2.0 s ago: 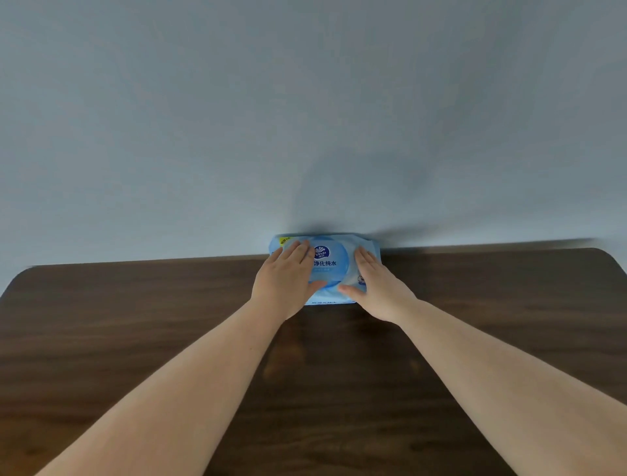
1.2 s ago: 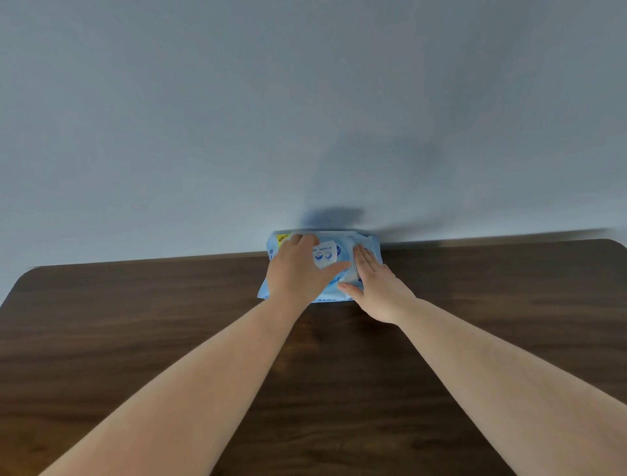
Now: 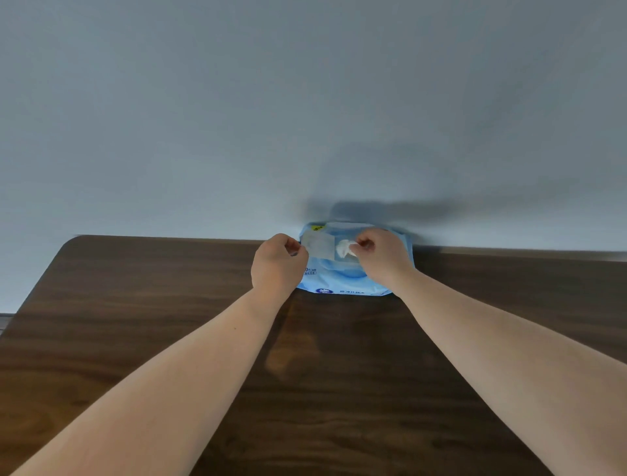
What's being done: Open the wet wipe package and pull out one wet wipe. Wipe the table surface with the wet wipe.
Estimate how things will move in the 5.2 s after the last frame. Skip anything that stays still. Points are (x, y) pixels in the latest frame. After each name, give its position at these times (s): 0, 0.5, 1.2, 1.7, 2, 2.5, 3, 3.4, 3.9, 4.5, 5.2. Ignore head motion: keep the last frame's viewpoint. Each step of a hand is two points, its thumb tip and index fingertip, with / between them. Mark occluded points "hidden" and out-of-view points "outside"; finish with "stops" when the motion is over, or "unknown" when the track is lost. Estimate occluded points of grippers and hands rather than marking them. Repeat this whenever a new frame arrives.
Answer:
white wet wipe: (345, 248) (337, 241) (312, 303) (270, 289) (239, 300) (170, 322) (117, 338) (42, 333) (165, 325) (448, 331) outside
left hand: (298, 245)/(297, 249) (323, 221)/(330, 232) (314, 292)/(312, 276) (246, 296)/(243, 299) (216, 314)/(219, 318) (87, 378)/(74, 356) (70, 414)/(19, 392) (69, 411)/(19, 387) (123, 398)/(91, 363) (352, 358)/(329, 312) (476, 348)/(454, 300)
right hand: (353, 243)/(352, 246) (355, 221)/(361, 221) (323, 266)/(309, 262) (285, 286)/(295, 248) (253, 260)/(257, 259) (164, 274)/(169, 271) (109, 348)/(117, 312) (22, 357)/(33, 315) (144, 343)/(163, 303) (428, 336)/(446, 306) (626, 365)/outside

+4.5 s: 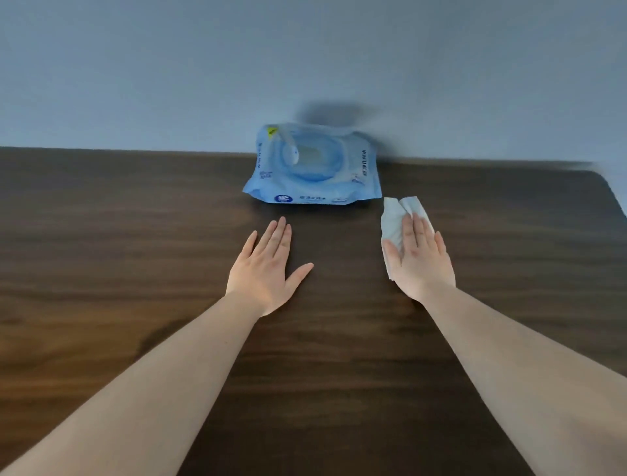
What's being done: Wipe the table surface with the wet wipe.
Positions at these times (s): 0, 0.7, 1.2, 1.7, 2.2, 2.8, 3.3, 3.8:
white wet wipe: (408, 234) (584, 260) (430, 233) (199, 230) (21, 245) (205, 250) (461, 257) (589, 312)
left hand: (312, 260)/(289, 218) (433, 247)/(415, 206) (356, 243)/(335, 205) (98, 318)/(49, 288) (65, 326)/(16, 296) (123, 342)/(99, 298) (335, 307)/(313, 259) (426, 307)/(406, 260)
right hand: (388, 238)/(407, 212) (563, 257)/(591, 246) (413, 236)/(432, 211) (175, 244)/(188, 209) outside (186, 268)/(198, 230) (443, 261)/(462, 235) (567, 309)/(594, 295)

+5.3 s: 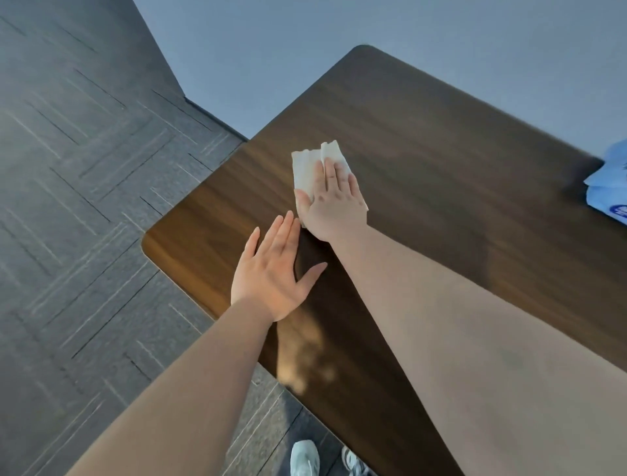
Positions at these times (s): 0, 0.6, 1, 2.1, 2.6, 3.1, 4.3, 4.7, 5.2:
white wet wipe: (325, 182) (364, 212) (546, 300) outside outside (391, 228) (601, 404) outside outside
left hand: (325, 255)/(297, 210) (321, 258)/(296, 215) (432, 320)/(418, 263) outside (497, 350)/(475, 290) (358, 308)/(319, 255) (481, 410)/(459, 331) outside/(619, 428) outside
right hand: (303, 187)/(322, 159) (346, 222)/(366, 191) (525, 302)/(551, 274) outside (613, 362)/outside (366, 235)/(388, 204) (574, 407)/(607, 376) outside outside

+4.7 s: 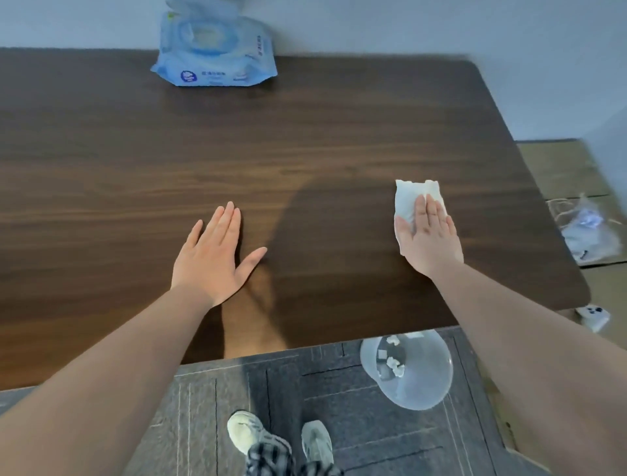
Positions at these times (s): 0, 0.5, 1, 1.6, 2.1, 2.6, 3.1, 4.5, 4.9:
white wet wipe: (419, 214) (458, 221) (198, 210) outside (49, 261) (351, 228) (487, 244) outside outside
left hand: (261, 246)/(236, 206) (300, 245)/(275, 205) (1, 300)/outside outside outside (235, 284)/(210, 235) (288, 268)/(254, 225) outside outside
right hand: (401, 218)/(423, 196) (437, 223)/(464, 208) (173, 217)/(198, 185) outside (23, 284)/(45, 238) (334, 236)/(354, 207) (467, 245)/(492, 228) outside outside

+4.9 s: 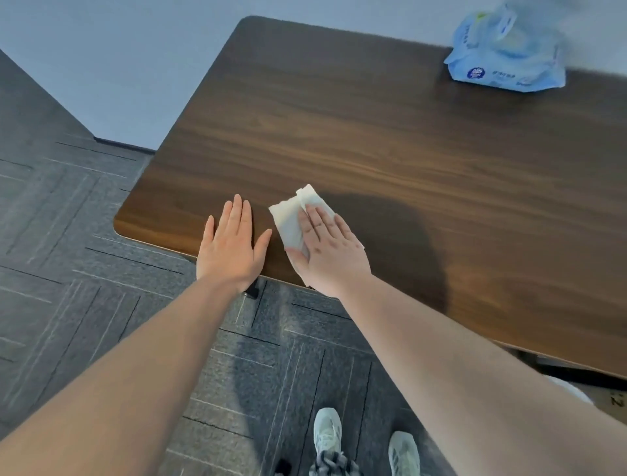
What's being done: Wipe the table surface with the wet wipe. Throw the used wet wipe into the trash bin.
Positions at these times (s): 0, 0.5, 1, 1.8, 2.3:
white wet wipe: (309, 227) (550, 286) outside outside outside
left hand: (265, 228)/(242, 198) (481, 243)/(463, 200) outside outside outside
right hand: (290, 242)/(303, 205) (529, 296)/(552, 263) outside outside outside

